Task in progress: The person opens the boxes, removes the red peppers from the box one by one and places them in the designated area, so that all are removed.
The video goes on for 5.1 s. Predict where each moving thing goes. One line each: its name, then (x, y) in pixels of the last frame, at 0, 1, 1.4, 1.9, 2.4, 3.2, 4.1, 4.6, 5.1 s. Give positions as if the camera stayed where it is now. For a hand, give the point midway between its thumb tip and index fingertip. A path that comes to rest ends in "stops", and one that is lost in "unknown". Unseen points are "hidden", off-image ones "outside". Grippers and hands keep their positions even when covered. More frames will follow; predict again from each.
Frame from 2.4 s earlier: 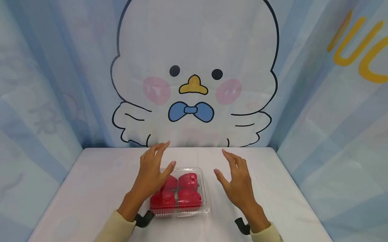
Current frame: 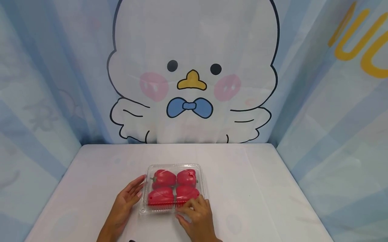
clear plastic clamshell box: (174, 188) (172, 187) (173, 187) (173, 186) (174, 186) (173, 185) (173, 182) (173, 178) (174, 176)
right hand: (177, 210) (178, 209) (177, 207) (178, 205) (179, 201) (183, 183) (194, 161) (201, 153) (202, 148)

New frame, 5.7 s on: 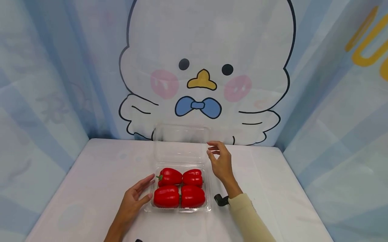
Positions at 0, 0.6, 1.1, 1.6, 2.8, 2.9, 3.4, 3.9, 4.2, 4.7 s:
right hand: (209, 146) (206, 148) (205, 151) (206, 153) (197, 170) (195, 173) (190, 188) (187, 192) stops

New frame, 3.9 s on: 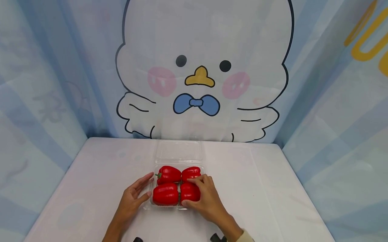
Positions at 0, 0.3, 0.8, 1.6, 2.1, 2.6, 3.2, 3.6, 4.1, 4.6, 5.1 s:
red bell pepper: (191, 193) (191, 193) (191, 193) (194, 191) (199, 187) (209, 179) (217, 173) (222, 171) stops
right hand: (185, 190) (185, 191) (186, 191) (188, 188) (192, 184) (202, 177) (212, 170) (218, 168) stops

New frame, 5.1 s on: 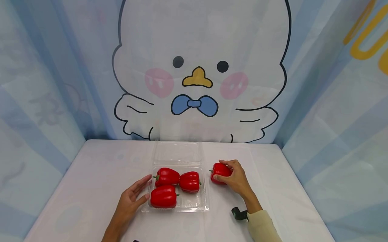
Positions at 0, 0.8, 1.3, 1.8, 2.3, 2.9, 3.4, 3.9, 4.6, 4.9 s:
red bell pepper: (189, 182) (189, 182) (189, 182) (189, 182) (189, 182) (188, 182) (188, 182) (190, 182) (197, 180) (203, 180)
right hand: (218, 167) (215, 164) (204, 170) (192, 178) (188, 180) (188, 181) (188, 181) (189, 180) (196, 178) (202, 178)

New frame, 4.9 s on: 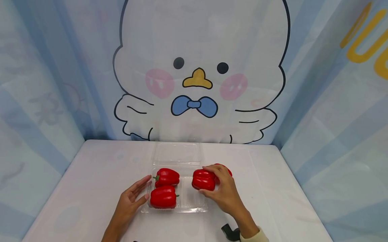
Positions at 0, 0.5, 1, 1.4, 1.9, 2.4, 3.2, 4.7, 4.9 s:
red bell pepper: (204, 180) (214, 184) (220, 189) (223, 193) (223, 194) stops
right hand: (202, 178) (212, 182) (220, 186) (221, 190) (221, 191) (220, 191) (218, 191) (188, 189) (183, 191)

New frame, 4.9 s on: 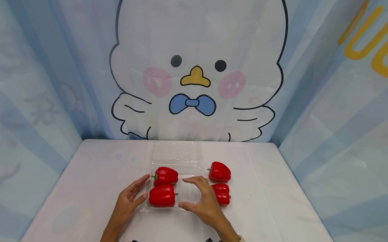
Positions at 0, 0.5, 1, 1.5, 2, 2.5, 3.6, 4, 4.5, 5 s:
red bell pepper: (162, 196) (162, 196) (162, 196) (162, 195) (163, 195) (164, 193) (178, 184) (188, 179) (198, 175) (209, 172)
right hand: (182, 189) (173, 191) (166, 192) (162, 192) (161, 192) (164, 190) (178, 181) (187, 176) (198, 172) (209, 169)

